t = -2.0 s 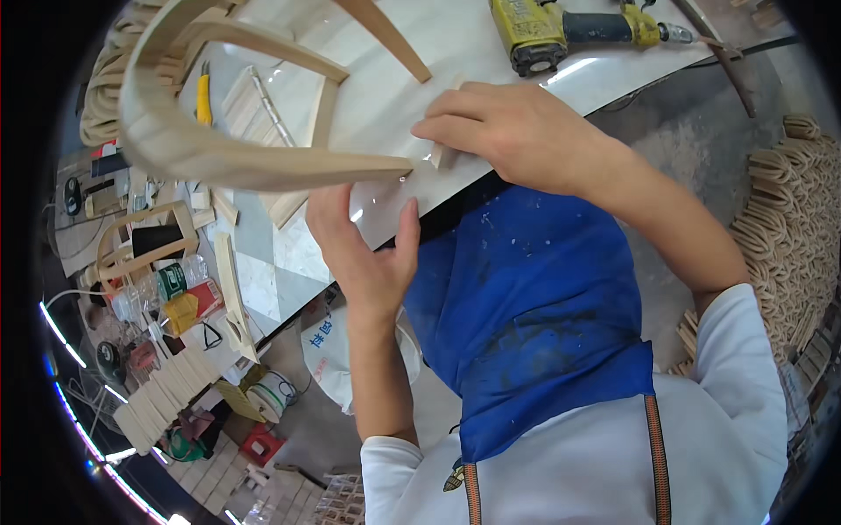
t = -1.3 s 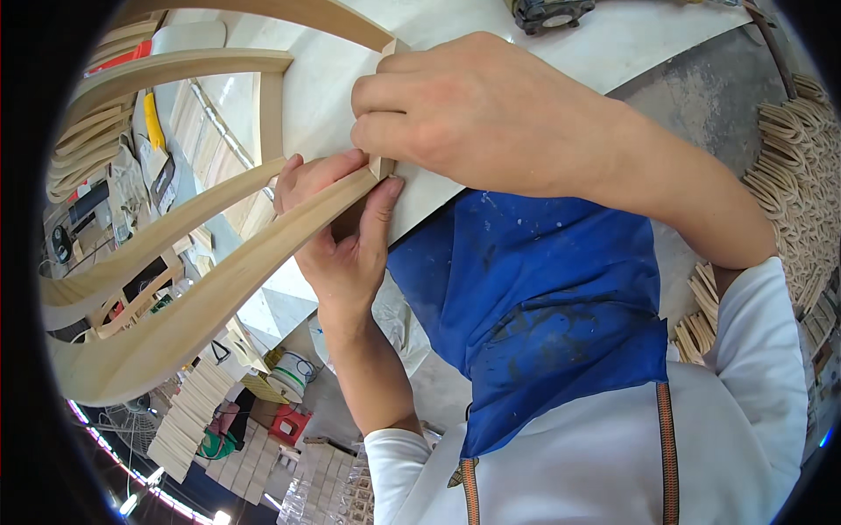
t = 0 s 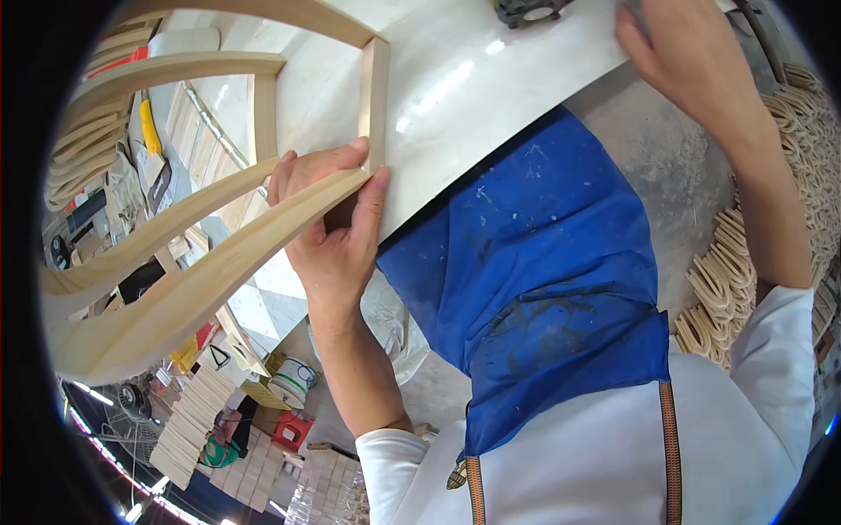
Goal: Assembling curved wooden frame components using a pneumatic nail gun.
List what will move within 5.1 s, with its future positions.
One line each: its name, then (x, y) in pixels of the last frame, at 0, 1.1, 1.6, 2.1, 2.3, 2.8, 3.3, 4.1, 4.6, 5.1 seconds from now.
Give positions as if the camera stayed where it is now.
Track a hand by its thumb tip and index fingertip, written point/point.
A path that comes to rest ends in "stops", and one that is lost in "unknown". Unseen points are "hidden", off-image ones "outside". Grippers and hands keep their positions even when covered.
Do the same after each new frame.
curved wooden frame: (210, 184) (209, 166) (215, 176) (221, 186) (216, 188) (207, 181) (180, 160) (182, 174) (185, 184) (189, 186)
yellow pneumatic nail gun: (532, 10) (513, 153) (508, 152) (513, 150) (510, 148) (511, 154) (510, 140) (530, 129) (509, 141) (512, 145)
short wooden strip: (374, 105) (366, 105) (365, 107) (369, 106) (369, 106) (368, 107) (369, 107) (370, 132) stops
left hand: (384, 170)/(368, 155) (380, 177)/(360, 159) (380, 180)/(361, 162) (381, 177)/(364, 159) (381, 179)/(363, 161) (382, 178)/(361, 161) (380, 180)/(360, 153) (339, 120)/(323, 47) (360, 99)/(361, 60) (361, 99)/(365, 62)
right hand: (663, 47)/outside (506, 179)/(481, 197) (502, 177)/(476, 194) (502, 174)/(479, 195) (501, 180)/(484, 201) (509, 180)/(484, 205) (515, 174)/(494, 200) (558, 99)/(541, 79) (535, 102)/(524, 83) (534, 97)/(522, 81)

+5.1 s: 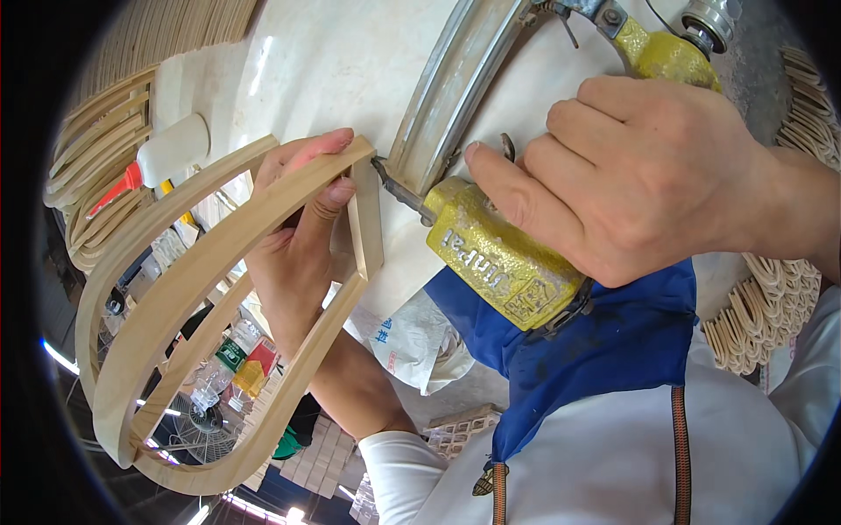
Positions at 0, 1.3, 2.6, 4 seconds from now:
curved wooden frame: (223, 295) (222, 296) (208, 301) (168, 282)
yellow pneumatic nail gun: (519, 190) (520, 189) (533, 164) (507, 75)
left hand: (351, 180)/(342, 140) (353, 177)/(346, 135) (354, 173)/(348, 134) (303, 285)/(284, 275)
right hand: (527, 152)/(509, 138) (530, 153)/(509, 139) (559, 119)/(530, 96) (366, 239)/(334, 217)

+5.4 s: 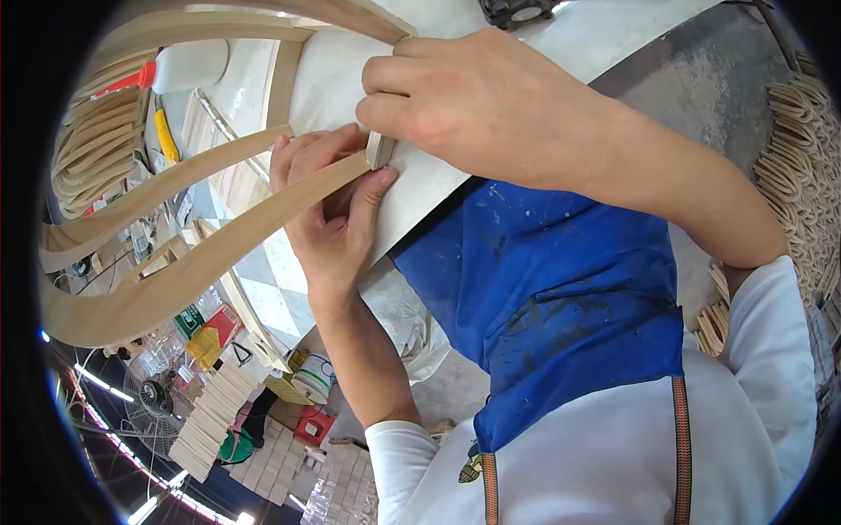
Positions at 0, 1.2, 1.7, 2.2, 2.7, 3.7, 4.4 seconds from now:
curved wooden frame: (217, 164) (196, 156) stops
short wooden strip: (380, 144) (391, 106) stops
left hand: (396, 172)/(364, 139) (445, 283)/(389, 319) (459, 321)/(411, 349) (493, 330)/(443, 348) (519, 275)/(518, 270) (476, 298)/(474, 292) (464, 301)/(460, 304)
right hand: (414, 117)/(410, 114) (487, 289)/(480, 286) (498, 309)/(498, 313) (517, 295)/(522, 298) (657, 139)/(666, 148) (499, 210)/(498, 196) (548, 151)/(554, 111)

